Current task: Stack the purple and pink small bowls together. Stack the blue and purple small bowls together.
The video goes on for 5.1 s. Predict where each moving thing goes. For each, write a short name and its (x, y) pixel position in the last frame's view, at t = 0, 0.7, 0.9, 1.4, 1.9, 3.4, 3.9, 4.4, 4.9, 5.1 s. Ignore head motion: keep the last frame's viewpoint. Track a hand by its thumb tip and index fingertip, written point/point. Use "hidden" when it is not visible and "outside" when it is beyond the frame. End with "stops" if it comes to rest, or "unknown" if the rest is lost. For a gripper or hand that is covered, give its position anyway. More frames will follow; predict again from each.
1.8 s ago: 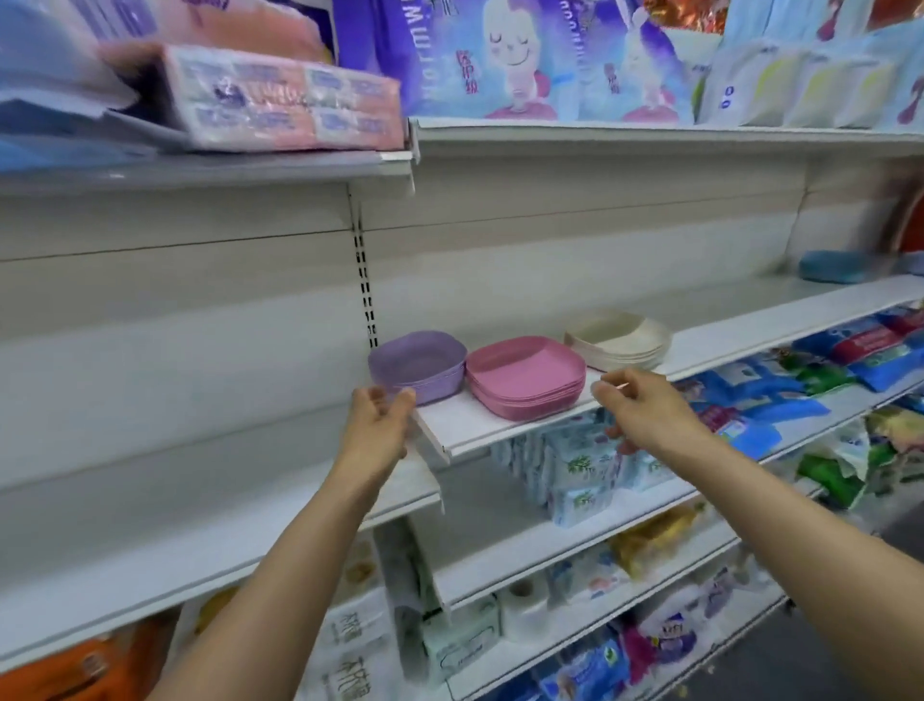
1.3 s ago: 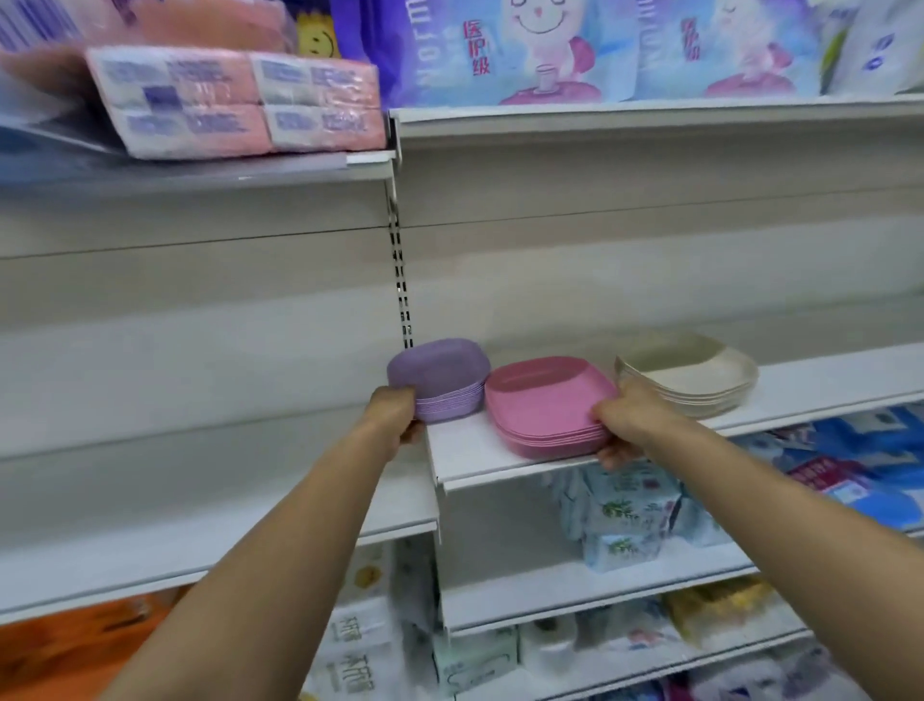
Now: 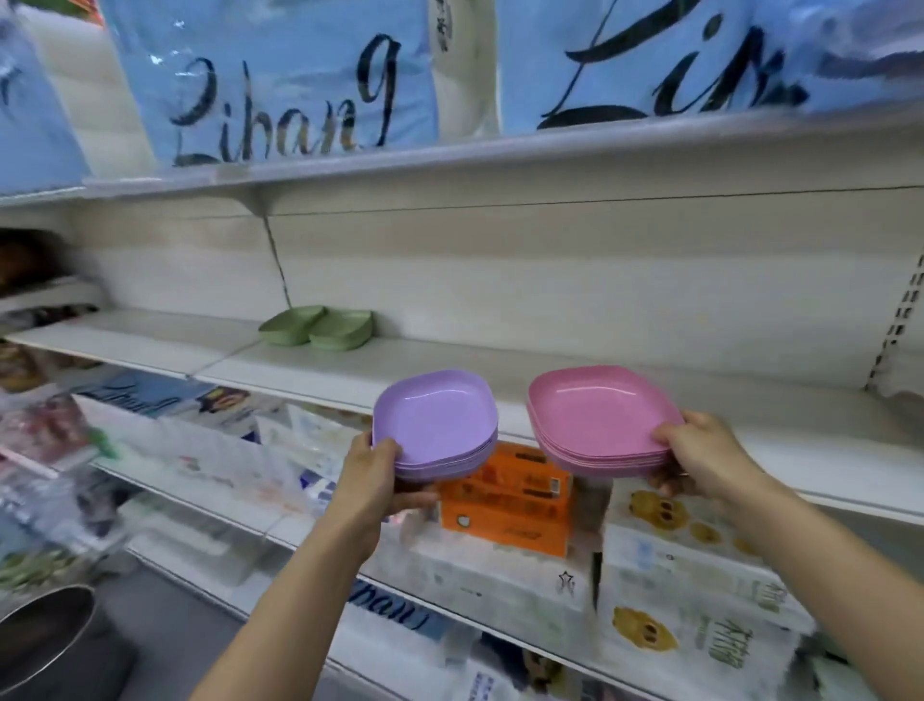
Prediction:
stack of purple bowls: (436, 422) (263, 391) (261, 370) (261, 362) (308, 362) (301, 353) (288, 354) stops
stack of pink bowls: (602, 419) (396, 373) (383, 356) (365, 343) (358, 325) (244, 350) (231, 349) stops
left hand: (396, 449)/(402, 438) (225, 412)/(235, 403) (224, 384)/(236, 380) (221, 367)/(233, 365) (268, 357)/(280, 360) (220, 327)/(223, 320) (265, 328)/(287, 301) (556, 466)/(596, 401) outside outside
right hand: (661, 439)/(647, 433) (420, 380)/(417, 376) (406, 362)/(403, 360) (381, 348)/(380, 346) (367, 332)/(369, 330) (255, 352)/(269, 345) (322, 345)/(351, 324) (708, 537)/(787, 492) outside unknown

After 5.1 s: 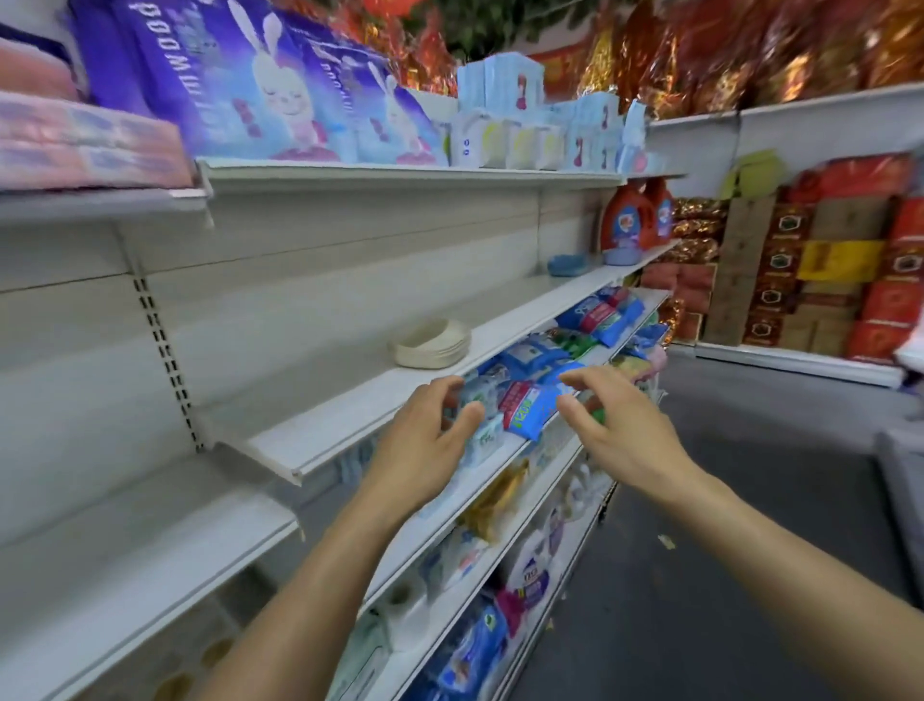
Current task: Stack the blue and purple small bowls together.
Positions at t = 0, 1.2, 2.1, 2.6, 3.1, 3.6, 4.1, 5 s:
stack of blue bowls: (566, 264) (566, 264) (572, 263) (577, 262) (584, 296) (575, 375) (420, 547) hidden
stack of lavender-blue bowls: (622, 256) (622, 256) (630, 252) (602, 250) (588, 271) (562, 319) (410, 409) hidden
left hand: (478, 400)/(466, 377) (645, 260)/(629, 257) (573, 261)/(556, 274) (572, 271)/(566, 271) (581, 307)/(573, 307) (589, 400)/(571, 396) (445, 601)/(402, 617) unknown
right hand: (560, 394)/(557, 381) (682, 270)/(678, 267) (634, 249)/(637, 254) (610, 255)/(604, 255) (588, 276)/(583, 279) (545, 328)/(541, 330) (385, 418)/(372, 421) outside

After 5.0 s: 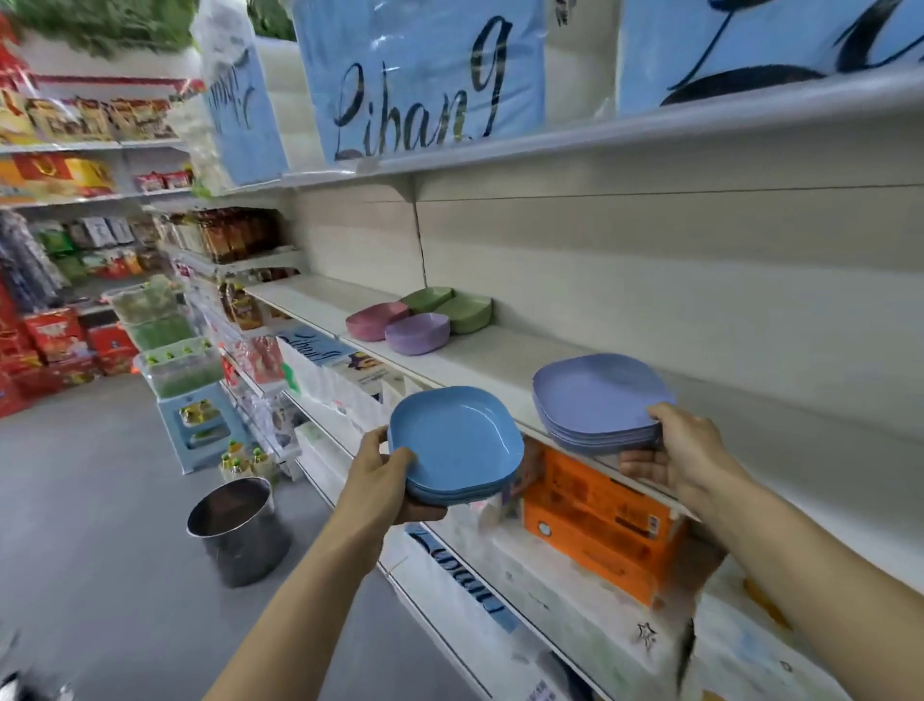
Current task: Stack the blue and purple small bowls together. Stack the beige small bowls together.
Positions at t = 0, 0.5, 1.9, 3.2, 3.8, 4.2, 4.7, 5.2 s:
stack of blue bowls: (456, 444) (427, 364) (439, 310) (458, 349) stops
stack of lavender-blue bowls: (602, 400) (537, 344) (519, 325) stops
left hand: (408, 458)/(405, 428) (396, 371)/(399, 357) (413, 305)/(422, 293) (429, 328)/(442, 307) (813, 581)/(859, 513) unknown
right hand: (647, 409)/(640, 418) (550, 352)/(553, 355) (457, 308)/(459, 312) (475, 336)/(502, 326) outside unknown

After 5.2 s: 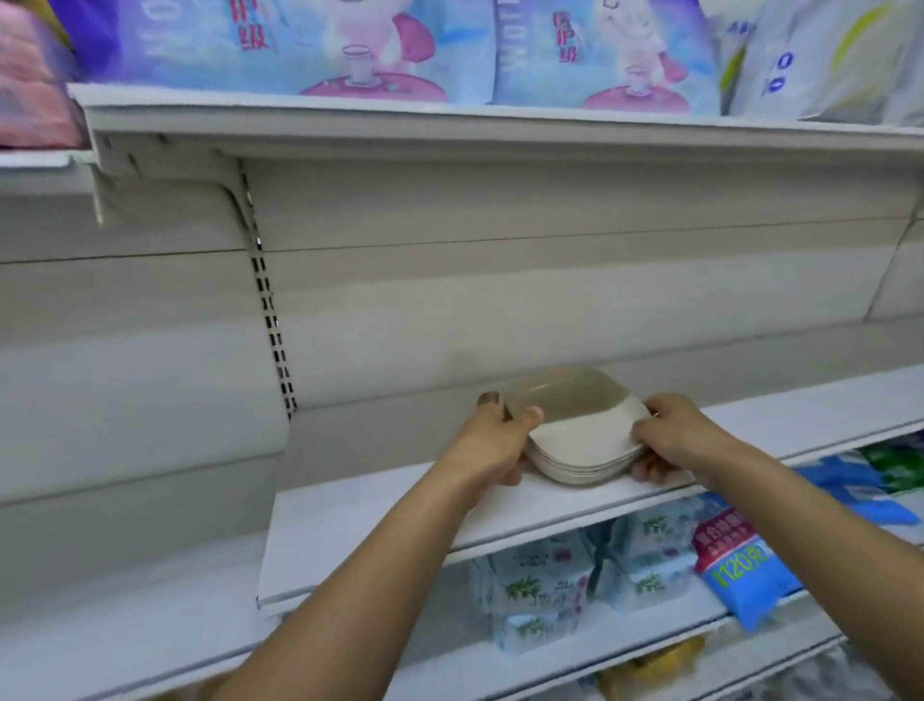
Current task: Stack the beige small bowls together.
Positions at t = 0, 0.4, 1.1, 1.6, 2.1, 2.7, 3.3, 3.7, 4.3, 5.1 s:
stack of beige bowls: (576, 423) (416, 443) outside outside outside outside outside stops
left hand: (538, 403)/(506, 395) (351, 484)/(336, 430) unknown
right hand: (650, 437)/(634, 433) (483, 437)/(467, 430) outside outside outside outside outside outside outside outside

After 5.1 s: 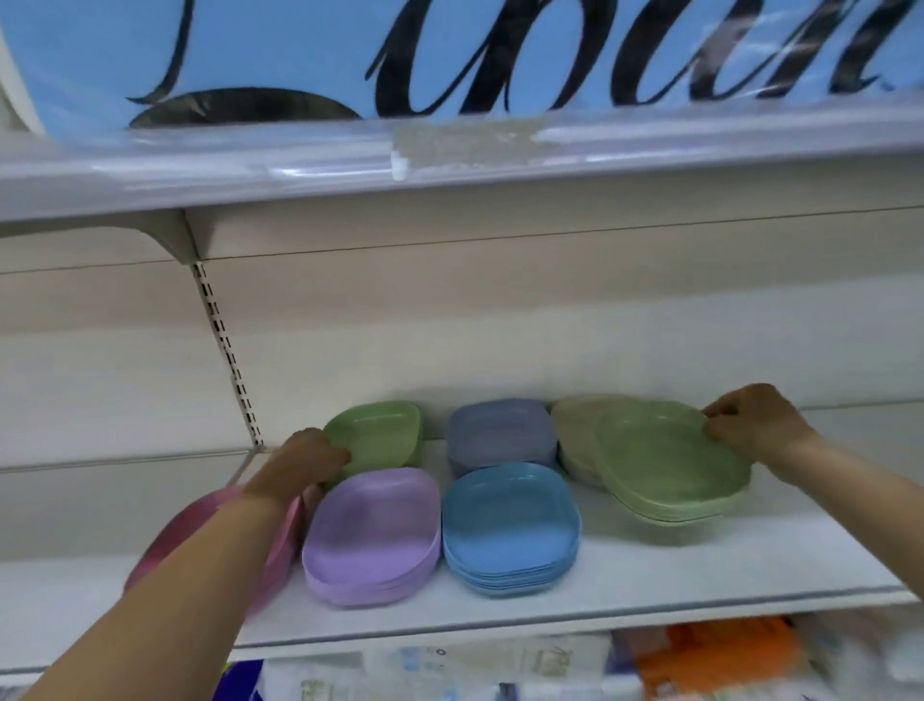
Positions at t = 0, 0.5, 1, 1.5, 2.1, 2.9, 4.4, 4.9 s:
stack of purple bowls: (372, 533) (372, 533) (372, 533) (372, 533) (367, 535) (232, 566) stops
stack of pink bowls: (209, 546) (209, 546) (209, 546) (243, 546) (252, 514) (278, 463) stops
stack of blue bowls: (510, 526) (510, 526) (510, 526) (510, 526) (510, 526) (510, 526) (381, 525) (386, 522)
stack of green bowls: (374, 437) (403, 433) (395, 433) stops
stack of green bowls: (673, 460) (684, 524) (680, 514) (680, 514) (680, 514) (680, 514) (665, 516) (528, 516)
left hand: (347, 452)/(328, 460) (410, 452)/(388, 433) (447, 464)/(441, 449) (247, 513)/(246, 491) (177, 539)/(195, 535) (382, 590)/(377, 543) (417, 583)/(424, 547) (420, 578)/(428, 551)
right hand: (707, 436)/(695, 426) (712, 487)/(704, 483) (648, 457)/(649, 432) (505, 497)/(492, 478) (401, 577)/(422, 563) (495, 598)/(476, 524) (639, 569)/(636, 557) (482, 573)/(491, 558)

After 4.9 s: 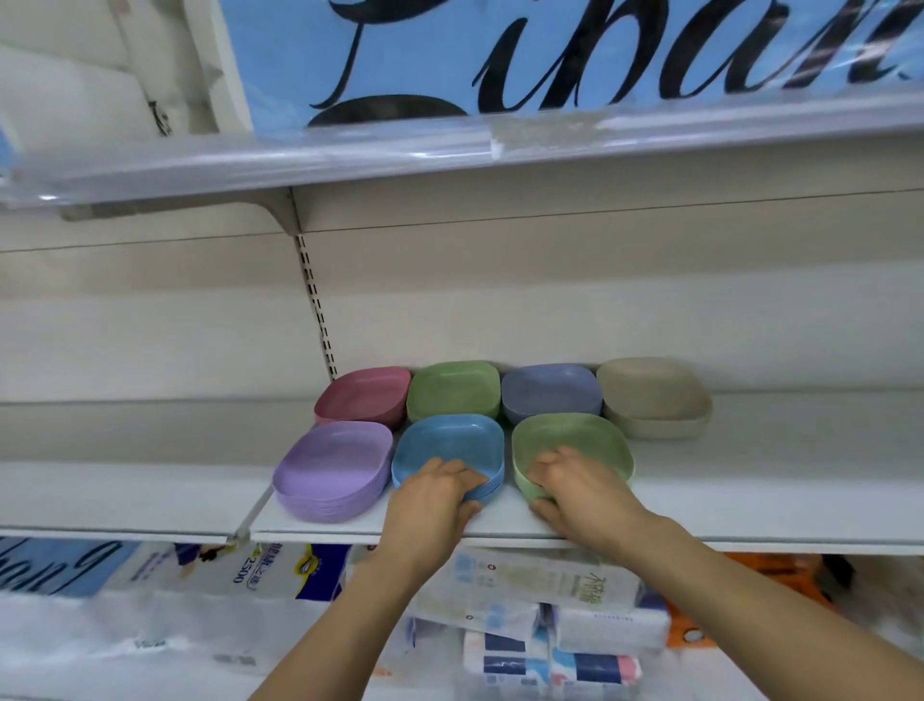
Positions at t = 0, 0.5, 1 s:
left hand: (478, 494)/(485, 476) (492, 500)/(484, 453) (344, 512)/(360, 486)
right hand: (530, 495)/(537, 486) (543, 504)/(534, 455) (594, 496)/(582, 486)

